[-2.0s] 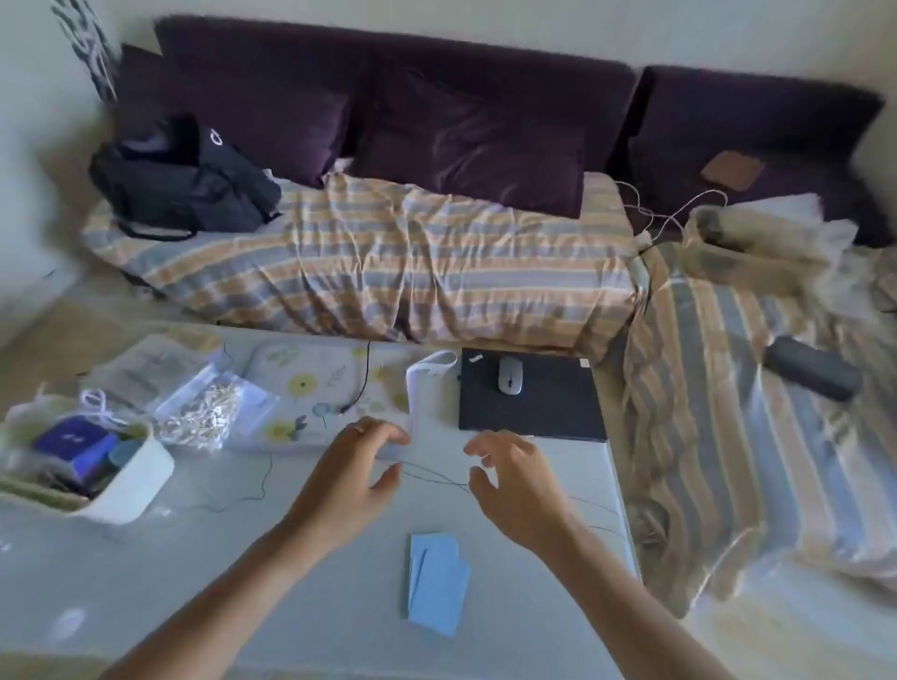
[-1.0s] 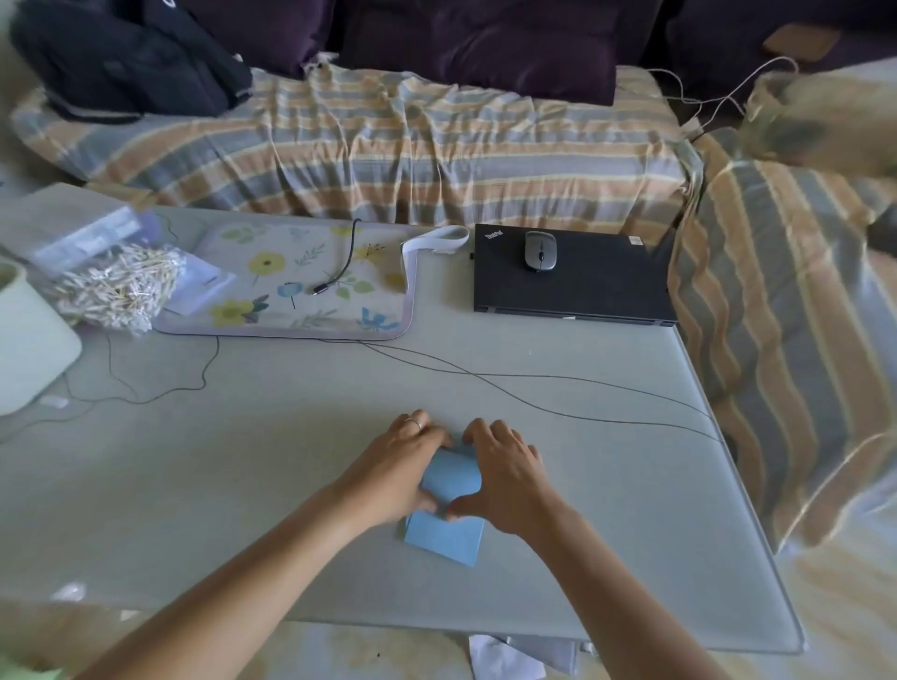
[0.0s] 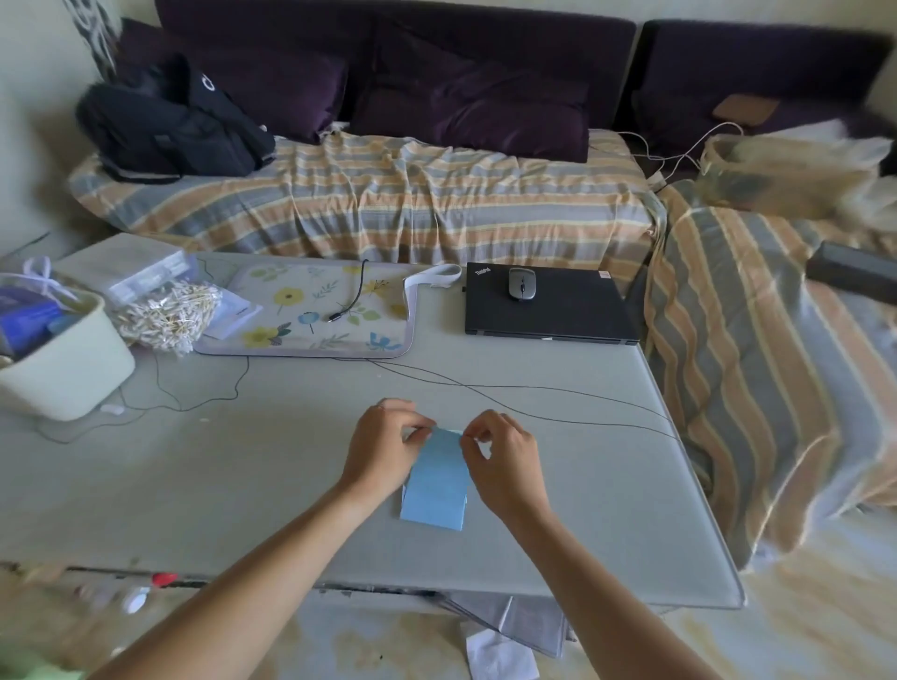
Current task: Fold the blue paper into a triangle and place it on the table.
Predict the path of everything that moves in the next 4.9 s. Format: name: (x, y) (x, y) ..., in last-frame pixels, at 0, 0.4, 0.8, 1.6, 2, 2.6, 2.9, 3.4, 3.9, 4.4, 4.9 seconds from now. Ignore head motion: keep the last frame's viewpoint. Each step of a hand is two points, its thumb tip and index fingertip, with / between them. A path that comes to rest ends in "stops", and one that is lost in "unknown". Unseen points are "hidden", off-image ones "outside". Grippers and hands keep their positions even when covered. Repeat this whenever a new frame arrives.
blue paper sheet: (439, 480) (455, 494) (469, 516) (445, 466) (437, 460) (441, 488) (445, 491) (439, 477) (450, 470) (445, 467) (450, 455)
left hand: (423, 430)/(433, 423) (434, 449)/(437, 446) (431, 463)/(435, 468) (446, 453)/(442, 436) (471, 461)/(436, 415) (460, 496)/(466, 467) (452, 465)/(469, 459) (450, 435)/(470, 426) (452, 428)/(468, 418) (445, 424)/(462, 418) (449, 416)/(460, 406)
right hand: (468, 439)/(467, 440) (479, 459)/(479, 454) (469, 459)/(475, 460) (481, 471)/(458, 447) (466, 461)/(449, 443) (480, 469)/(482, 470) (482, 455)/(483, 461) (481, 436)/(480, 442) (480, 427)/(485, 425) (483, 420)/(480, 430) (482, 412)/(479, 433)

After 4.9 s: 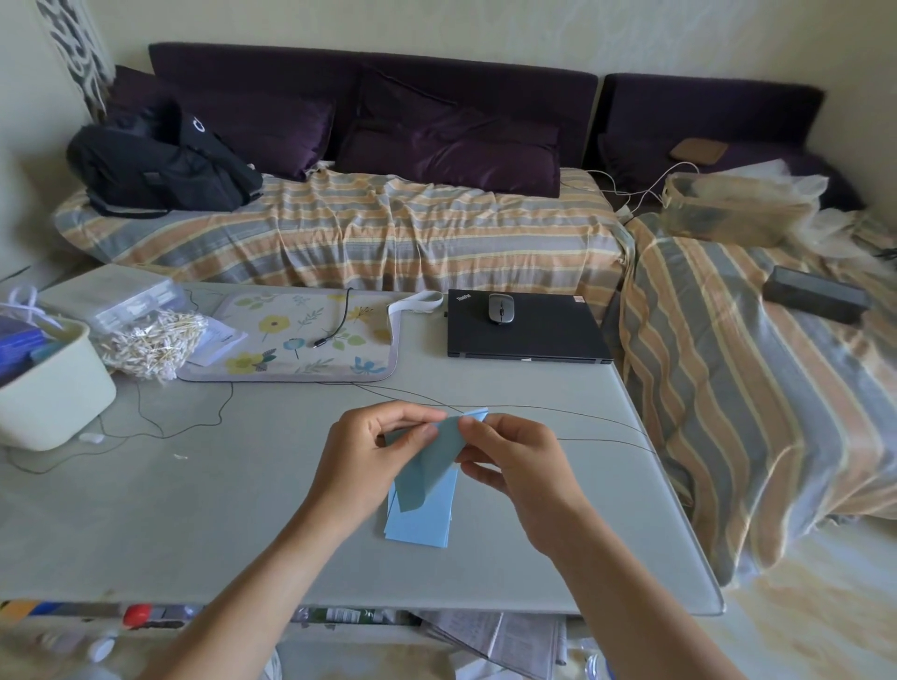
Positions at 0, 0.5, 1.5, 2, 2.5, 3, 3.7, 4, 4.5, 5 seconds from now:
blue paper sheet: (432, 458) (434, 456) (440, 460) (441, 457) (437, 454) (434, 454) (428, 481) (426, 492) (424, 483) (459, 458)
left hand: (432, 428)/(442, 418) (432, 424)/(446, 412) (433, 428)/(448, 411) (434, 429)/(449, 413) (427, 426)/(442, 410) (425, 426)/(437, 409) (438, 418)/(439, 424) (432, 422)/(432, 431) (424, 422)/(428, 430) (435, 443)/(445, 444)
right hand: (462, 422)/(460, 442) (466, 412)/(467, 430) (476, 403)/(495, 421) (481, 399)/(501, 424) (461, 411)/(466, 426) (455, 416)/(456, 431) (435, 446)/(439, 461) (429, 458)/(435, 471) (432, 462)/(437, 477) (467, 427)/(459, 439)

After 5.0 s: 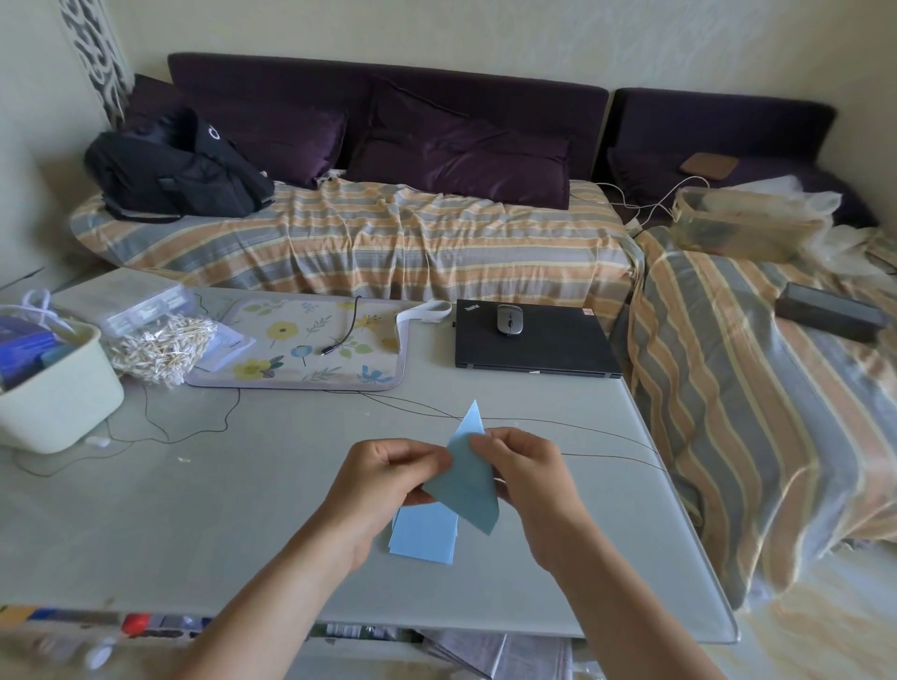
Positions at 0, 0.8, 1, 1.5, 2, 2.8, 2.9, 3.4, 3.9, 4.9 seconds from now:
blue paper sheet: (468, 474) (463, 491) (453, 474) (447, 460) (434, 444) (449, 500) (452, 500) (457, 505) (423, 475) (443, 478)
left hand: (444, 458)/(454, 459) (447, 469)/(458, 475) (434, 454)/(444, 459) (427, 444)/(434, 444) (414, 434)/(419, 435) (443, 445)/(442, 453) (433, 438)/(437, 444) (440, 441)/(443, 445) (396, 416)/(398, 415) (430, 447)/(433, 457)
right hand: (476, 442)/(468, 454) (482, 421)/(475, 448) (464, 445)/(457, 459) (461, 446)/(459, 458) (455, 453)/(456, 461) (451, 452)/(452, 467) (453, 455)/(453, 469) (447, 445)/(447, 461) (450, 462)/(447, 480) (441, 486)/(444, 483)

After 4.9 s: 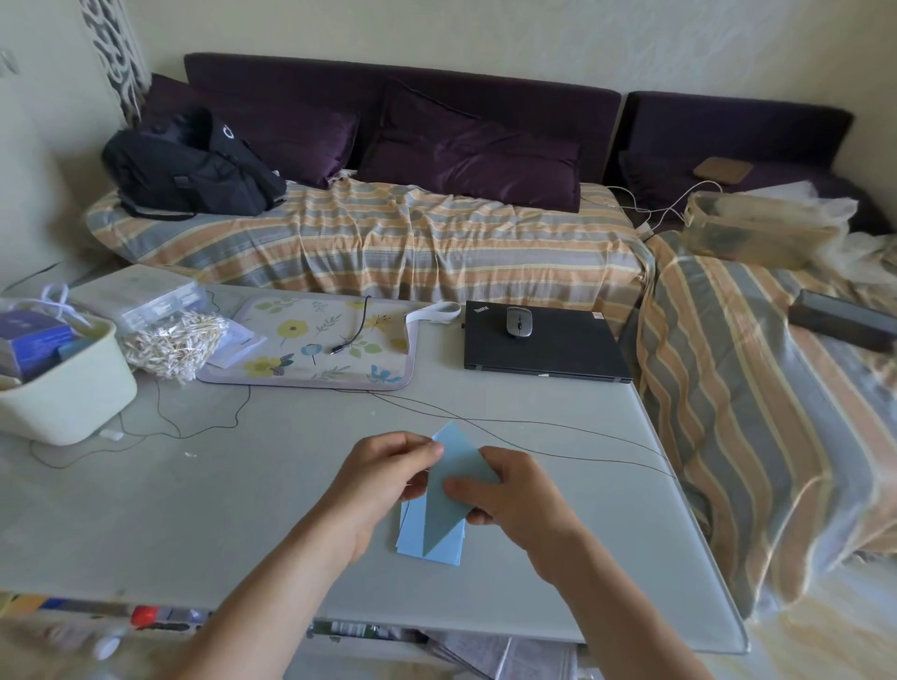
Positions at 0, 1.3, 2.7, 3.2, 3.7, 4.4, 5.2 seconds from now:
blue paper sheet: (453, 480) (452, 460) (453, 488) (447, 499) (435, 484) (456, 491) (455, 492)
left hand: (440, 448)/(444, 458) (435, 446)/(432, 443) (442, 448)/(445, 451) (439, 442)/(440, 447) (421, 432)/(424, 438) (443, 451)/(428, 454) (451, 449)/(453, 449)
right hand: (451, 487)/(454, 485) (458, 460)/(455, 452) (457, 452)/(448, 471) (451, 458)/(449, 475) (454, 459)/(448, 480) (465, 454)/(458, 465) (463, 451)/(457, 463)

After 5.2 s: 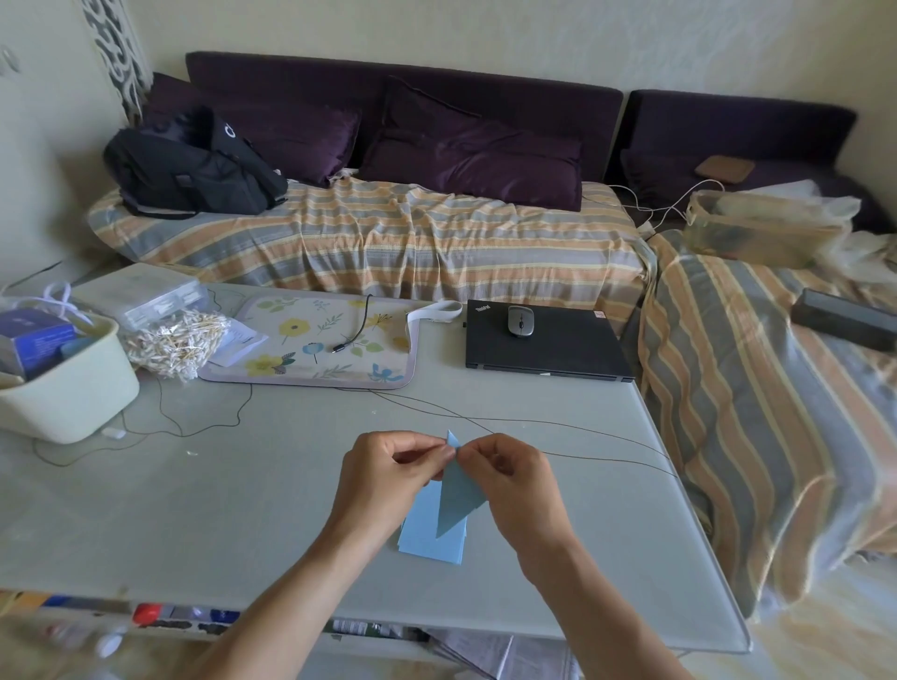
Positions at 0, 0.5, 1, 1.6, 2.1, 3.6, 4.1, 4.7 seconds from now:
blue paper sheet: (457, 491) (456, 505) (458, 492) (449, 477) (456, 466) (448, 517) (457, 513) (454, 509)
left hand: (452, 448)/(454, 448) (443, 446)/(444, 466) (444, 445)/(451, 456) (427, 434)/(433, 443) (412, 442)/(426, 437) (439, 461)/(447, 473) (428, 454)/(444, 469) (440, 470)/(436, 468)
right hand: (464, 449)/(459, 461) (454, 457)/(456, 475) (458, 456)/(459, 471) (467, 456)/(460, 465) (475, 451)/(469, 464) (466, 473)/(468, 472) (457, 471)/(446, 466) (461, 466)/(447, 474)

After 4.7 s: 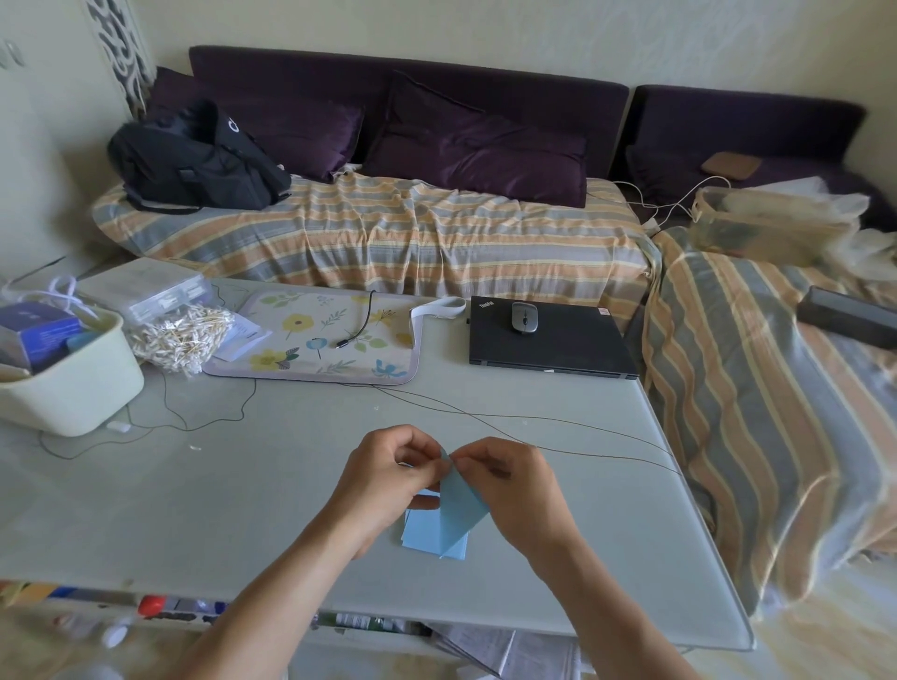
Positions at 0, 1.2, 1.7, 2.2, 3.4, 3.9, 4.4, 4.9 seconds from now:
blue paper sheet: (458, 505) (448, 485) (464, 513) (455, 487) (453, 483) (451, 496) (448, 483) (455, 499)
left hand: (444, 466)/(440, 464) (433, 439)/(432, 445) (443, 460)/(444, 468) (432, 443)/(434, 450) (444, 465)/(446, 471) (445, 473)/(445, 479) (429, 457)/(425, 460) (434, 463)/(441, 466)
right hand: (465, 461)/(451, 470) (473, 462)/(463, 475) (460, 466)/(459, 477) (473, 456)/(470, 472) (482, 445)/(476, 451) (471, 465)/(465, 475) (484, 463)/(477, 473) (464, 467)/(463, 475)

